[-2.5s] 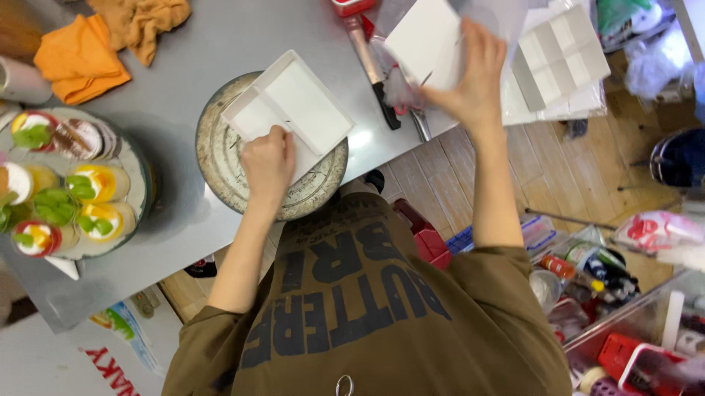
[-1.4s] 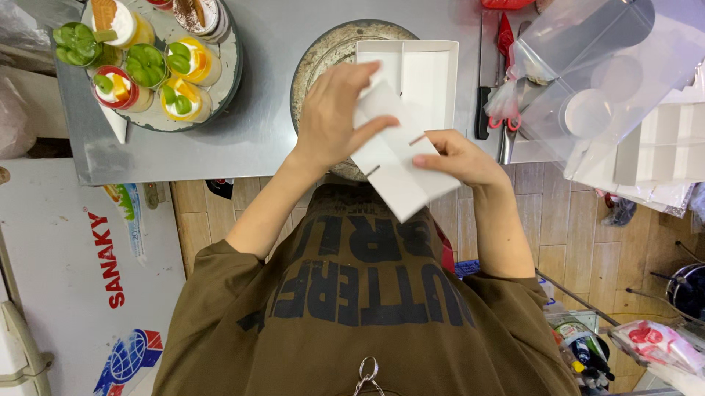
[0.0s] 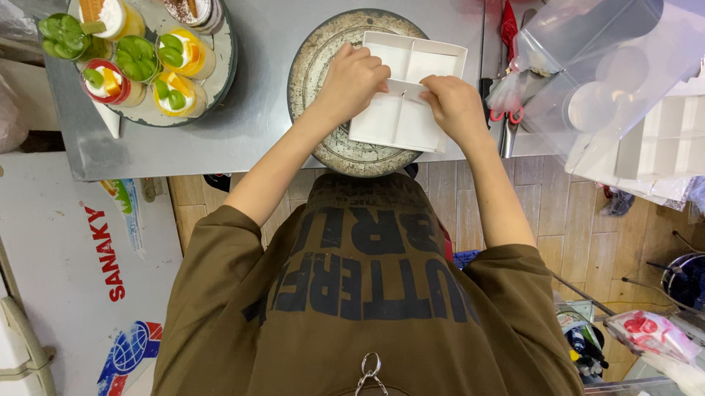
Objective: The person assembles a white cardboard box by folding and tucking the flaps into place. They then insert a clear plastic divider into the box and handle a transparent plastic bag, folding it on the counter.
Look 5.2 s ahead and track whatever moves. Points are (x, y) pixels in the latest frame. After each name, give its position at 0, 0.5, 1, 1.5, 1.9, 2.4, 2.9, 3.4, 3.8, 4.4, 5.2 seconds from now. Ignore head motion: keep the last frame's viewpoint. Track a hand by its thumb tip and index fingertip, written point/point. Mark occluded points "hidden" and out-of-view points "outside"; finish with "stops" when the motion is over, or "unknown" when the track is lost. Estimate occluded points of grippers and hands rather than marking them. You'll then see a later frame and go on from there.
white cardboard box tray: (408, 92) (409, 90) (407, 91) (408, 92) (406, 96) (559, 138) outside outside stops
white slotted cardboard divider: (405, 89) (411, 85) (406, 93) (408, 94) (409, 99) (556, 149) outside outside stops
clear creased plastic box sheet: (600, 77) (600, 77) (600, 77) (600, 77) (600, 77) (600, 77) (600, 77) (600, 77) (600, 77) (626, 71) (640, 73)
left hand: (386, 85)/(380, 81) (384, 87)/(390, 85) (380, 93)/(383, 89) (387, 96)/(385, 81) (368, 99)/(348, 62) (432, 140)/(417, 81) (484, 127)/(481, 97) (485, 117)/(476, 91) (486, 93)/(472, 57) (517, 46)/(504, 3) (522, 46)/(508, 7)
right hand: (422, 93)/(425, 86) (427, 98)/(417, 87) (416, 106)/(410, 100) (412, 109)/(410, 91) (427, 115)/(445, 98) (523, 149)/(563, 129) (658, 161)/(698, 170) (613, 189)/(615, 188) (605, 162)/(605, 159) (581, 131)/(578, 124) (587, 130)/(591, 118)

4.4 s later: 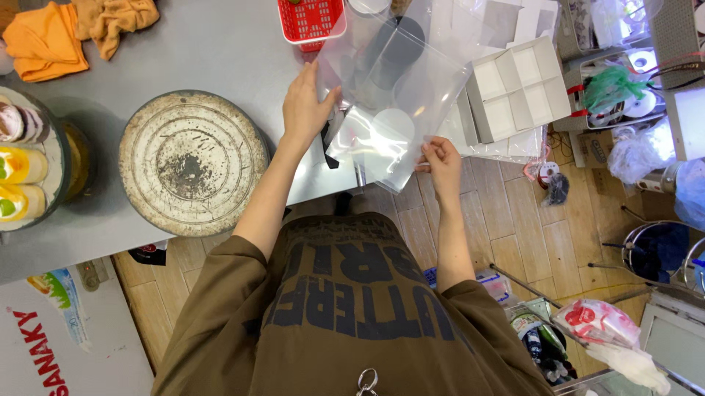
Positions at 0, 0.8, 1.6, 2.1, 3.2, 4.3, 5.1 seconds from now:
clear creased plastic box sheet: (388, 101) (394, 102) (390, 107) (411, 125) (280, 103) (206, 166) (225, 188)
thin transparent plastic film: (394, 101) (402, 101) (411, 107) (434, 120) (534, 71) (436, 111) (436, 111)
left hand: (337, 90)/(313, 59) (339, 90)/(315, 62) (330, 79)/(319, 70) (379, 137)/(369, 133) (158, 131)/(177, 119) (136, 163)/(165, 161) (166, 162)/(190, 165)
right hand: (426, 145)/(425, 139) (429, 144)/(432, 133) (431, 149)/(437, 131) (450, 140)/(450, 119) (549, 87)/(565, 75) (333, 67)/(319, 87) (338, 118)/(335, 124)

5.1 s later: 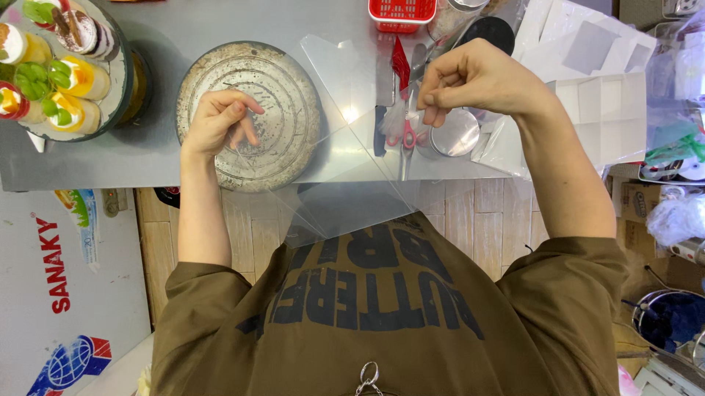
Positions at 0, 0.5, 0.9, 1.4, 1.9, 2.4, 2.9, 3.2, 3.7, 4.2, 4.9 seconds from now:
clear creased plastic box sheet: (336, 137) (326, 132) (334, 132) (338, 133) (354, 121) (364, 128) (360, 129) (359, 128) (358, 121) (375, 119) (346, 138)
left hand: (240, 100)/(258, 110) (233, 100)/(253, 108) (240, 99)/(258, 109) (276, 108)/(291, 115) (298, 125)/(308, 126) (328, 131)/(321, 88) (340, 117)/(327, 98) (323, 109)/(313, 107) (327, 114)/(317, 106) (285, 107)/(283, 111) (244, 80)/(249, 85)
right hand: (436, 98)/(429, 104) (440, 74)/(425, 81) (435, 76)/(435, 83) (374, 109)/(405, 14) (343, 117)/(358, 49) (344, 109)/(354, 78) (332, 115)/(343, 95) (333, 125)/(344, 91) (339, 118)/(357, 109) (529, 95)/outside (438, 76)/(451, 77)

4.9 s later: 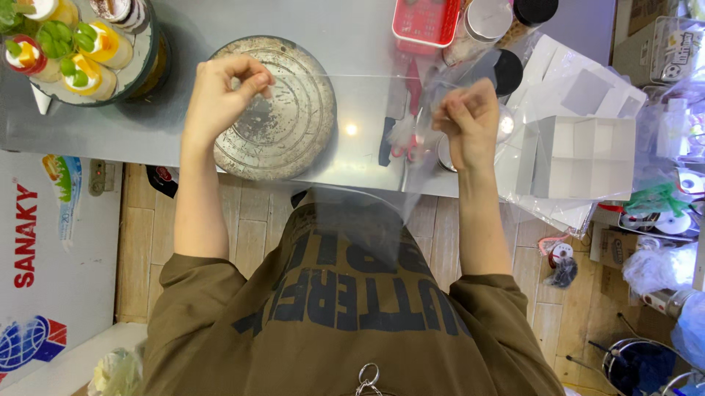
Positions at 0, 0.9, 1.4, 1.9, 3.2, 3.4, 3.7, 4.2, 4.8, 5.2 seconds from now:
clear creased plastic box sheet: (358, 143) (410, 137) (407, 135) (411, 136) (400, 174) (406, 181) (412, 177) (408, 176) (424, 164) (423, 166)
left hand: (267, 74)/(272, 79) (424, 146)/(433, 100) (414, 146)/(410, 121) (418, 150)/(413, 136) (408, 183)/(414, 112) (409, 169)/(392, 134) (414, 164)/(393, 142) (423, 158)/(429, 126) (396, 125)/(388, 109) (398, 127)/(387, 115)
right hand: (452, 97)/(464, 100) (431, 132)/(463, 96) (427, 141)/(444, 112) (423, 143)/(435, 143) (469, 119)/(451, 115) (507, 112)/(497, 111) (450, 156)/(465, 122) (442, 151)/(453, 146) (463, 142)/(474, 138) (464, 142)/(475, 141)

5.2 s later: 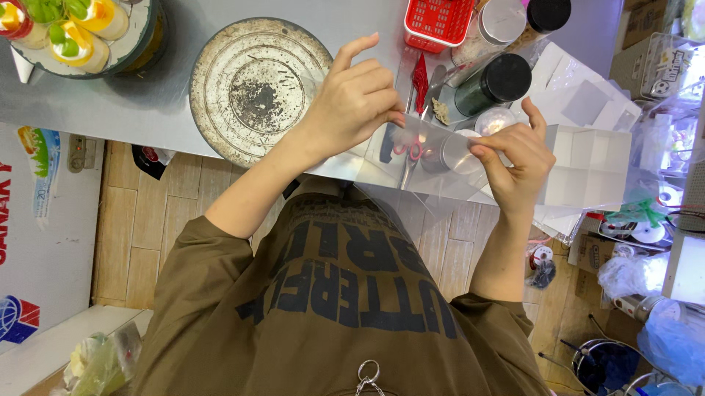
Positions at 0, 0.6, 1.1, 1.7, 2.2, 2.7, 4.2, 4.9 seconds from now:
clear creased plastic box sheet: (424, 163) (399, 153) (385, 165) (366, 209) (367, 215) (367, 216) (402, 113) (413, 147)
left hand: (402, 122)/(392, 109) (422, 137)/(406, 22) (411, 134)/(408, 95) (400, 189)/(390, 169) (389, 194)/(387, 177) (371, 192)/(361, 180) (345, 125)/(334, 87) (413, 158)/(427, 100)
right hand: (466, 142)/(477, 141) (482, 143)/(477, 138) (442, 169)/(451, 164) (398, 180)/(408, 166) (409, 186)/(415, 182) (415, 189)/(422, 188) (394, 158)/(454, 107) (427, 152)/(422, 144)

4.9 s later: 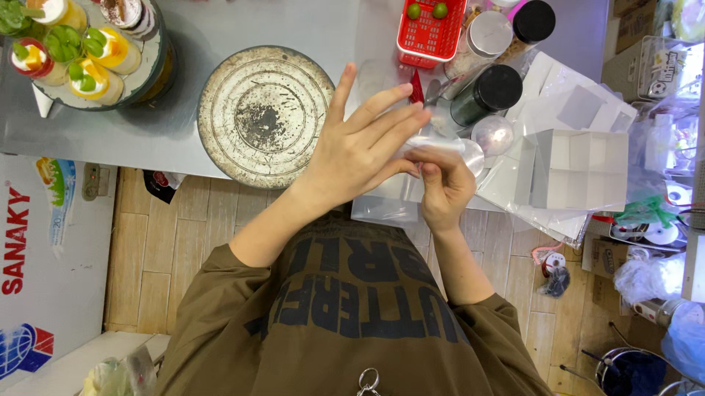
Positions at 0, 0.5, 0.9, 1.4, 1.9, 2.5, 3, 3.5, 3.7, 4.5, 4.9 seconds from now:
clear creased plastic box sheet: (413, 160) (410, 154) (416, 150) (405, 163) (383, 207) (370, 212) (374, 216) (372, 219) (373, 219) (358, 198) (373, 219)
left hand: (414, 170)/(423, 115) (415, 160)/(401, 144) (401, 138)/(399, 129) (386, 208)/(391, 82) (386, 220)/(384, 161) (389, 209)/(376, 188) (396, 188)/(393, 181) (368, 184)/(365, 173) (368, 180)/(362, 176) (344, 204)/(357, 130) (376, 213)/(365, 177)
right hand: (427, 163)/(421, 156) (423, 156)/(430, 147) (443, 158)/(450, 155) (482, 144)/(470, 141) (457, 151)/(450, 150) (405, 197)/(414, 191) (407, 199)/(412, 182) (400, 193)/(407, 185) (399, 193)/(407, 184) (374, 185)/(369, 172) (398, 182)/(386, 169)

